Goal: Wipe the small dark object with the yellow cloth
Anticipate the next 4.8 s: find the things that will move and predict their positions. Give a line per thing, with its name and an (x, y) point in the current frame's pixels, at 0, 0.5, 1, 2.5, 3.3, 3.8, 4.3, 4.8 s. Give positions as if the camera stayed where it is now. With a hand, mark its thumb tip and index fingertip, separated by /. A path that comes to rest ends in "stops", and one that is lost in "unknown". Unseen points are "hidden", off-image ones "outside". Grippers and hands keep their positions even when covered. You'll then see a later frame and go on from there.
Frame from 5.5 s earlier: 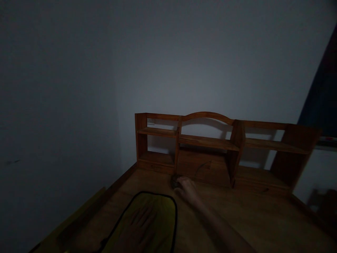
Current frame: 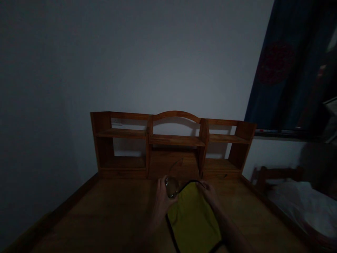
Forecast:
yellow cloth with black trim: (193, 216) (191, 221) (186, 230) (175, 228) (180, 220) (180, 215) (179, 216) (178, 218)
small dark glass object: (172, 187) (178, 195) (174, 196) (171, 192) (174, 193) stops
left hand: (175, 193)/(168, 177) (177, 202)/(175, 185) (178, 201)/(171, 183) (170, 194)/(169, 180) (175, 202)/(172, 183) (177, 204)/(174, 184) (173, 199)/(174, 184) (171, 201)/(174, 183)
right hand: (197, 183)/(196, 184) (192, 190)/(188, 188) (184, 207)/(177, 195) (181, 217)/(170, 196) (176, 215)/(173, 198) (185, 212)/(173, 195) (179, 213)/(172, 197) (181, 213)/(173, 194)

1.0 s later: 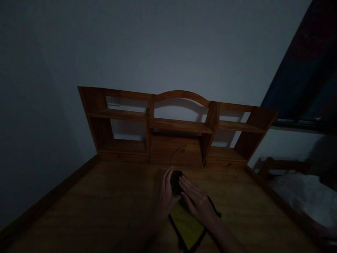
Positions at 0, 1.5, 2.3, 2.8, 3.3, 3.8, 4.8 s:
yellow cloth with black trim: (188, 219) (176, 216) (182, 209) (181, 203) stops
left hand: (180, 188)/(173, 170) (171, 181)/(171, 167) (177, 189)/(174, 170) (179, 192)/(176, 172) (174, 186)/(177, 172) (173, 188)/(176, 171) (176, 187)/(178, 172)
right hand: (186, 195)/(179, 184) (182, 205)/(171, 184) (178, 203)/(174, 186) (187, 200)/(175, 183) (181, 201)/(174, 185) (182, 200)/(175, 182) (187, 196)/(175, 181)

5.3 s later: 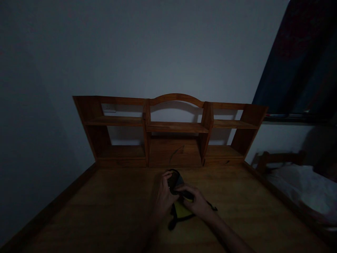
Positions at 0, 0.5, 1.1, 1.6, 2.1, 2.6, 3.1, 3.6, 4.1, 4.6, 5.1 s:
left hand: (176, 190)/(172, 176) (174, 191)/(177, 174) (174, 186)/(176, 173) (174, 189)/(175, 173) (174, 190)/(181, 177) (176, 191)/(179, 174) (178, 193)/(179, 175) (173, 188)/(172, 171) stops

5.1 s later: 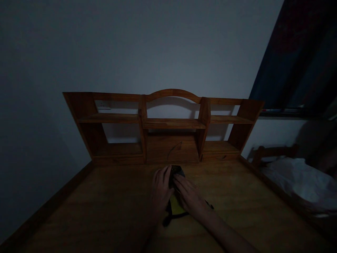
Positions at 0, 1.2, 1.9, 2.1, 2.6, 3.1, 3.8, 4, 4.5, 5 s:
yellow cloth with black trim: (177, 201) (176, 201) (176, 200) (177, 200) (178, 201) (179, 203) (184, 202) (182, 201) (180, 201) (182, 197)
left hand: (170, 185)/(171, 167) (167, 186)/(174, 169) (166, 187)/(172, 168) (168, 187)/(173, 168) (172, 186)/(174, 169) (175, 187)/(177, 170) (178, 189)/(176, 171) (177, 186)/(175, 170) (174, 186)/(173, 170) (179, 184)/(176, 168)
right hand: (184, 195)/(173, 181) (183, 198)/(171, 183) (178, 197)/(172, 182) (180, 196)/(171, 183) (178, 194)/(173, 187) (180, 194)/(175, 186) (185, 193)/(177, 188) (184, 192)/(177, 187) (179, 195)/(174, 188) (185, 190)/(178, 185)

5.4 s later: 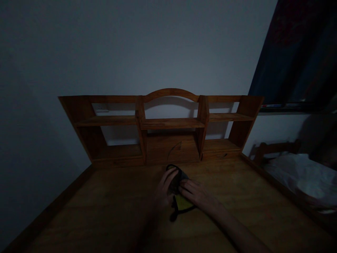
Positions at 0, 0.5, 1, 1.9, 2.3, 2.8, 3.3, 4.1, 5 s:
yellow cloth with black trim: (182, 198) (177, 201) (176, 201) (174, 202) (176, 200) (181, 202) (184, 198) (181, 190) (183, 196)
left hand: (176, 190)/(178, 172) (169, 185)/(175, 171) (170, 185)/(173, 169) (167, 184)/(173, 168) (171, 185)/(174, 168) (174, 187)/(177, 170) (174, 184)/(172, 167) (173, 188)/(176, 172) (172, 187)/(175, 170)
right hand: (185, 193)/(178, 190) (177, 195)/(174, 185) (178, 195)/(173, 180) (176, 199)/(172, 182) (181, 192)/(173, 178) (180, 194)/(175, 188) (189, 177)/(185, 172) (177, 192)/(172, 181) (178, 193)/(174, 185)

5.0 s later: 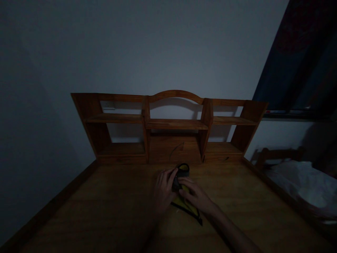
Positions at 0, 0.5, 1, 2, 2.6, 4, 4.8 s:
yellow cloth with black trim: (184, 195) (182, 188) (182, 191) (182, 182) (183, 178) (180, 177) (180, 175)
right hand: (180, 192)/(176, 184) (179, 192)/(177, 184) (179, 194)/(175, 181) (178, 194)/(177, 189) (177, 193)/(176, 188) (176, 198)/(172, 189) (175, 198)/(171, 184)

